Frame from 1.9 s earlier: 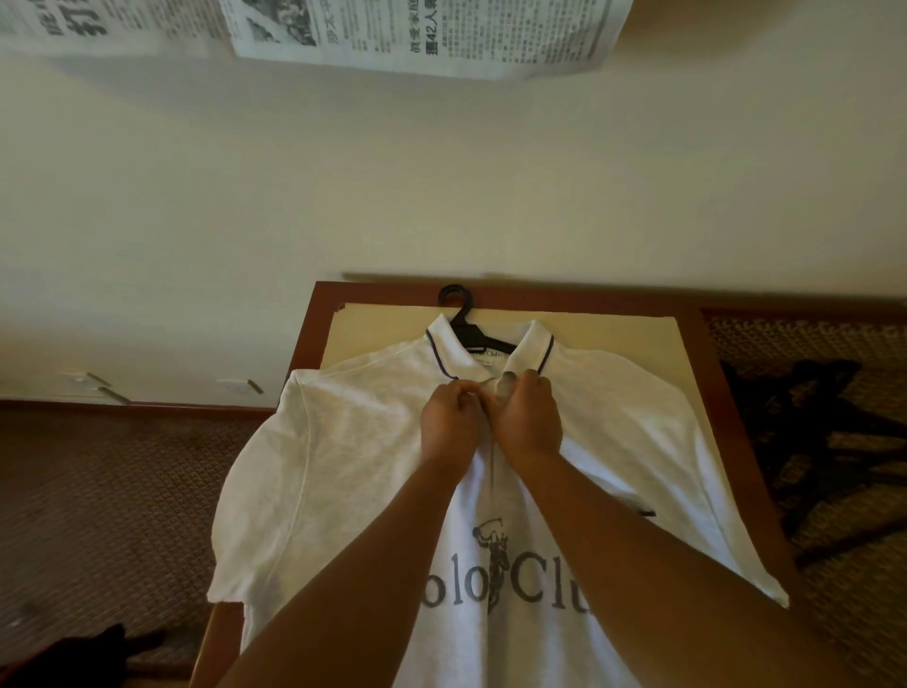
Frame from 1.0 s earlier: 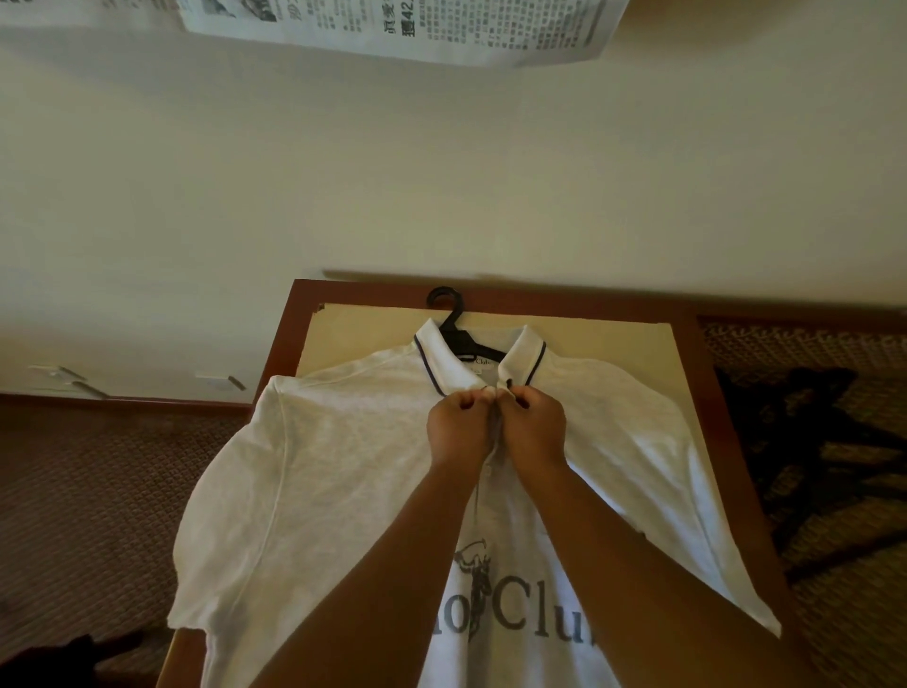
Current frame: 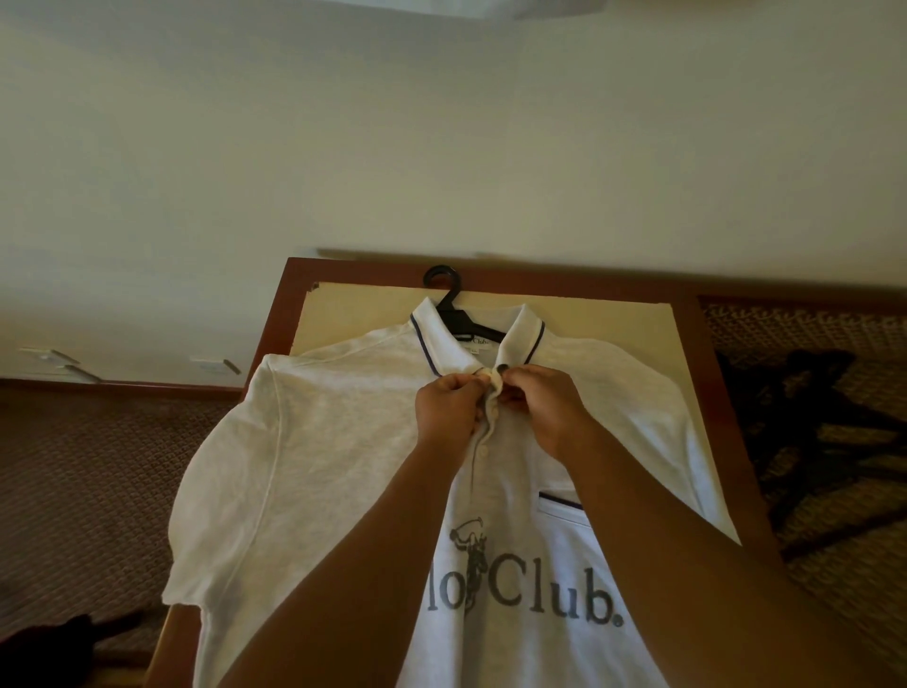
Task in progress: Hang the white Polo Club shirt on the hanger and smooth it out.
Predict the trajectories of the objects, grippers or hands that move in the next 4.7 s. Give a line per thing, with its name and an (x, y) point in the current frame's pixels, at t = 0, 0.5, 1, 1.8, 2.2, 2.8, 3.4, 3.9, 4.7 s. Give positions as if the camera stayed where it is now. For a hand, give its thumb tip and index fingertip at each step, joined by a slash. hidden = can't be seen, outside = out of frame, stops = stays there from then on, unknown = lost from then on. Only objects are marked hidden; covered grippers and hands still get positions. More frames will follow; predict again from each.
white Polo Club shirt: (476, 518) (475, 518) (474, 516) (472, 513) (474, 519) (473, 520) (473, 520) (473, 514) (467, 495)
left hand: (480, 380)/(488, 388) (475, 384)/(488, 390) (484, 387)/(492, 379) (479, 376)/(481, 375) (477, 380)/(489, 384) (475, 380)/(485, 387) (487, 384)/(493, 380) (470, 389)/(488, 385) (430, 368)/(393, 331)
right hand: (500, 371)/(492, 379) (492, 380)/(488, 383) (492, 377)/(488, 384) (500, 388)/(494, 396) (499, 376)/(490, 380) (499, 370)/(490, 380) (496, 378)/(488, 381) (499, 377)/(491, 383) (476, 332)/(469, 311)

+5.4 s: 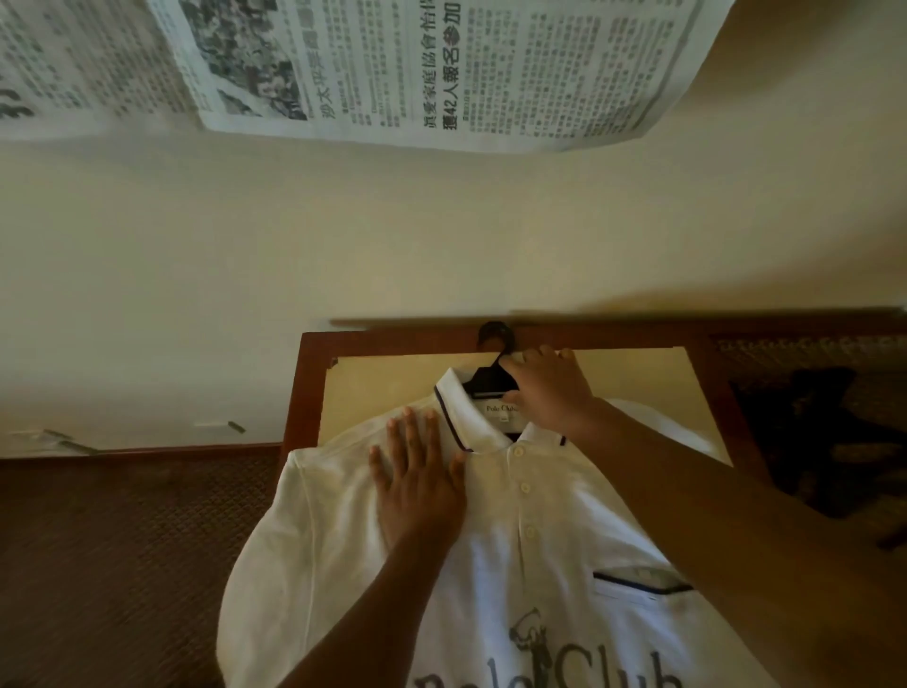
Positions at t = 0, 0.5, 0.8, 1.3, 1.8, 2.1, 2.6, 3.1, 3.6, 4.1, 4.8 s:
white Polo Club shirt: (522, 567) (523, 579) (510, 588) (523, 602) (530, 599) (539, 596) (543, 599) (520, 583) (515, 569) (533, 584) (558, 617)
left hand: (457, 450)/(423, 408) (513, 450)/(479, 401) (635, 499)/(606, 440) (624, 485)/(603, 433) (636, 491)/(601, 431) (634, 489)/(601, 431) (631, 488)/(599, 429) (630, 482)/(595, 423) (621, 465)/(597, 412) (782, 562)/(735, 492) (746, 637)/(686, 573)
right hand: (502, 391)/(502, 356) (593, 435)/(606, 400) (695, 463)/(716, 433) (754, 524)/(725, 488) (723, 478)/(708, 450) (733, 471)/(752, 471) (751, 465)/(774, 462) (803, 511)/(786, 482) (870, 436)/outside (805, 528)/(788, 530) (825, 629)/(806, 589)

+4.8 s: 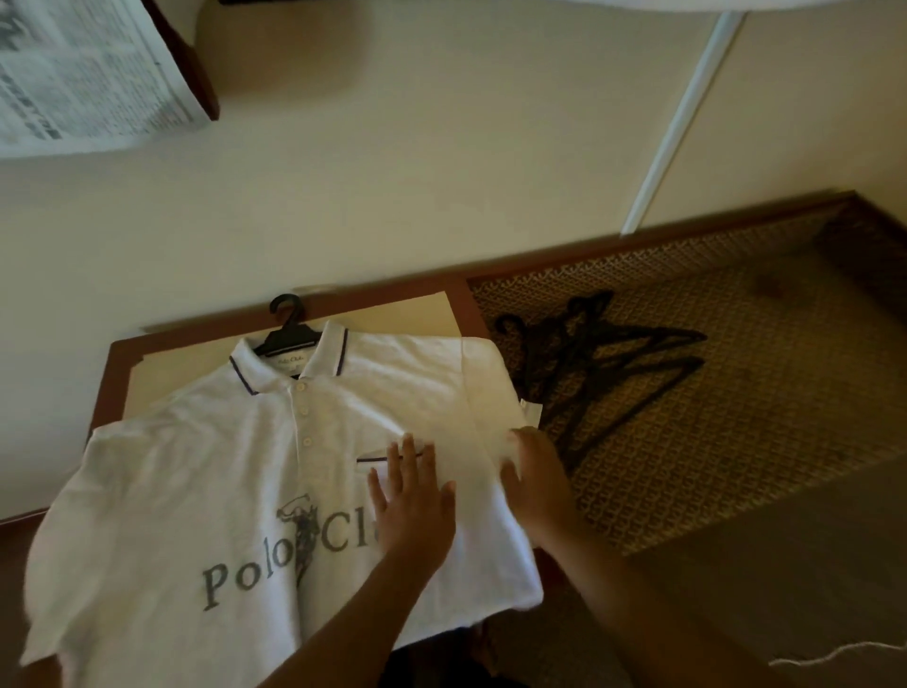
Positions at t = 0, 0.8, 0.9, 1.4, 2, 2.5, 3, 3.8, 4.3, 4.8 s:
white Polo Club shirt: (298, 496) (309, 514) (308, 515) (290, 519) (256, 519) (226, 511) (220, 503) (251, 507) (276, 499) (302, 489)
left hand: (448, 478)/(424, 451) (249, 612)/(236, 578) (255, 604)/(236, 564) (159, 618)/(143, 575) outside/(28, 601) outside/(2, 570) outside/(21, 517) (18, 505)/(18, 473) (155, 444)/(136, 410) (195, 435)/(148, 413)
right hand: (505, 458)/(504, 438) (414, 529)/(429, 492) (386, 539)/(408, 502) (236, 561)/(283, 524) (99, 544)/(152, 501) (101, 505)/(145, 492) (109, 498)/(148, 481) (103, 498)/(146, 460) (231, 390)/(236, 365) (290, 351)/(276, 328)

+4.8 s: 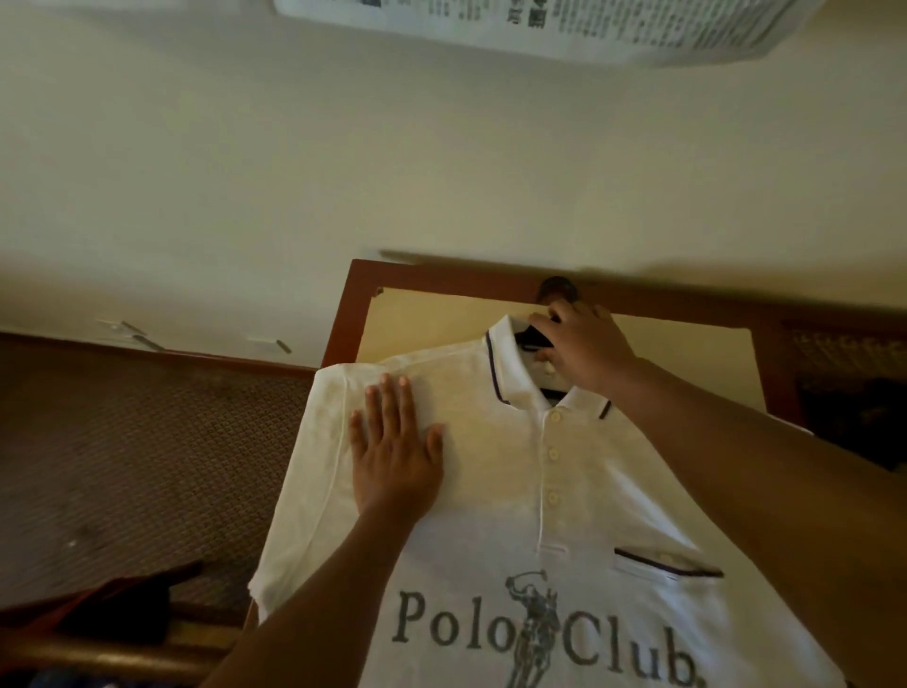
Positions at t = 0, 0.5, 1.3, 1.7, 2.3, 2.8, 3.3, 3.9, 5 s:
white Polo Club shirt: (539, 532) (538, 535) (537, 537) (540, 541) (571, 568) outside outside outside hidden
black plastic hanger: (541, 331) (539, 330) (552, 337) (554, 325) (625, 302) (891, 484) outside hidden hidden
left hand: (436, 419)/(396, 374) (438, 423)/(407, 377) (500, 349)/(479, 332) (501, 345)/(474, 334) (530, 329)/(506, 319) (644, 457)/(620, 420) outside unknown
right hand: (544, 347)/(534, 311) (549, 347)/(537, 314) (599, 365)/(616, 346) (612, 357)/(621, 342) (699, 365)/(716, 370) outside unknown

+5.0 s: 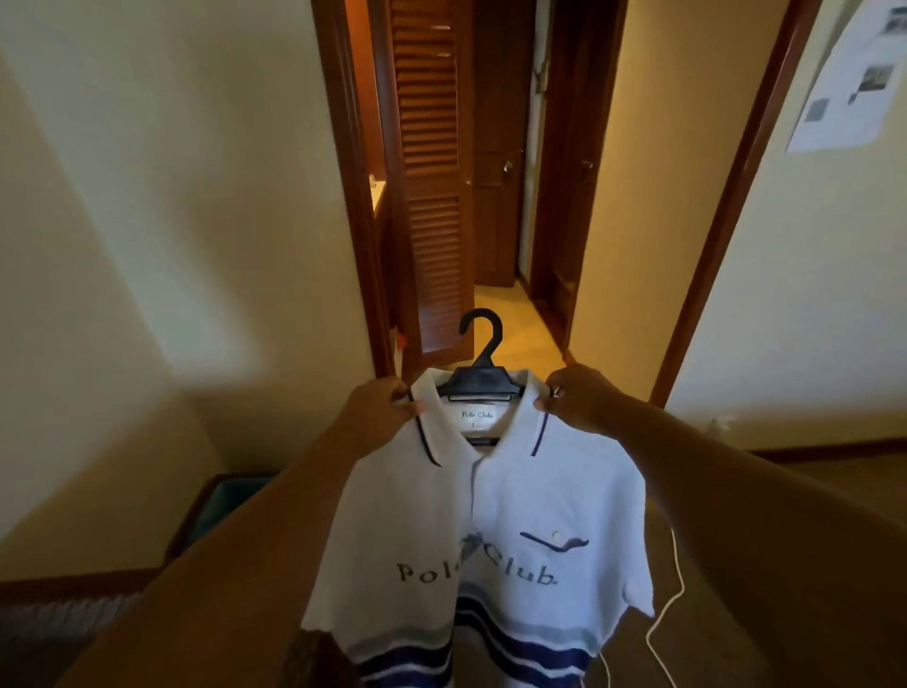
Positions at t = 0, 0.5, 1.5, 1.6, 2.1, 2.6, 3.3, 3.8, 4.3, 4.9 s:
white Polo Club shirt: (478, 536) (516, 437) (536, 324) (537, 317) (531, 280) (518, 258) (471, 240) (420, 218) (374, 148) (336, 101)
black plastic hanger: (480, 377) (522, 328) (541, 242) (541, 238) (531, 214) (515, 199) (465, 181) (424, 146) (404, 80) (364, 46)
left hand: (422, 400)/(408, 403) (484, 343)/(475, 349) (520, 253)/(515, 255) (522, 249)/(515, 254) (515, 225)/(510, 228) (503, 210)/(500, 213) (458, 196)/(457, 198) (416, 163)/(415, 167) (387, 90)/(382, 91) (342, 53)/(338, 54)
right hand: (533, 399)/(551, 404) (556, 346)/(568, 348) (559, 255)/(565, 255) (559, 249)/(563, 249) (546, 221)/(549, 221) (529, 206)/(531, 206) (472, 188)/(474, 186) (423, 157)/(425, 155) (400, 91)/(402, 91) (371, 53)/(371, 51)

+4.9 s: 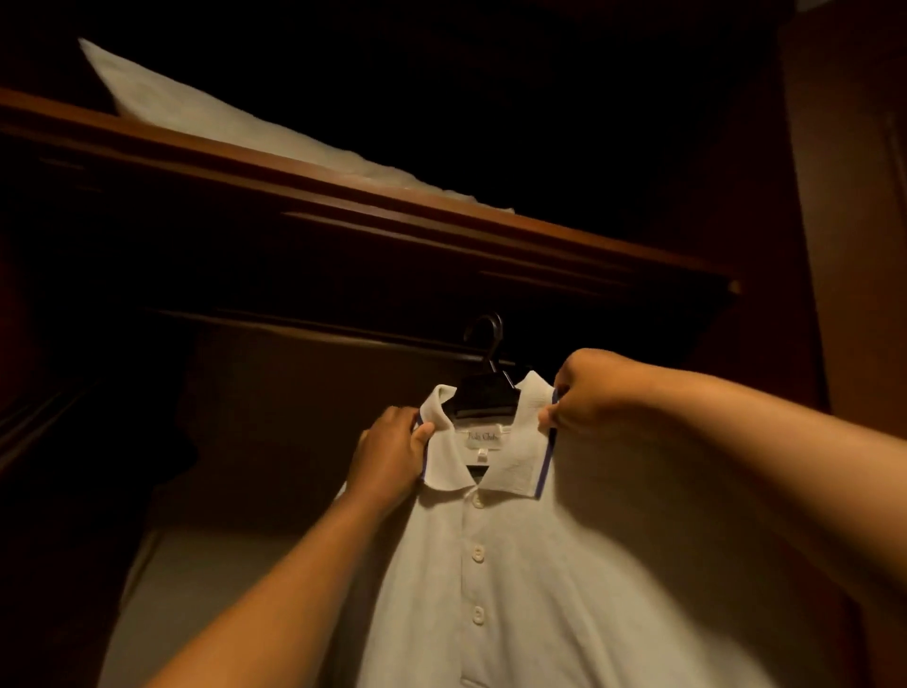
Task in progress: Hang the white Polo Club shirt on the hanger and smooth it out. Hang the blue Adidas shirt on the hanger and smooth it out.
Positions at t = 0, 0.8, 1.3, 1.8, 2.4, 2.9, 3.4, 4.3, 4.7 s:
white Polo Club shirt: (496, 567) (503, 509) (491, 511) (503, 516) (485, 674) (485, 674) (485, 674) hidden hidden
black plastic hanger: (485, 390) (471, 380) (460, 392) (465, 391) (538, 390) hidden hidden hidden hidden
right hand: (533, 420)/(549, 411) (489, 396)/(500, 383) (483, 407)/(491, 394) (507, 391)/(512, 393) (559, 471)/(567, 495) unknown

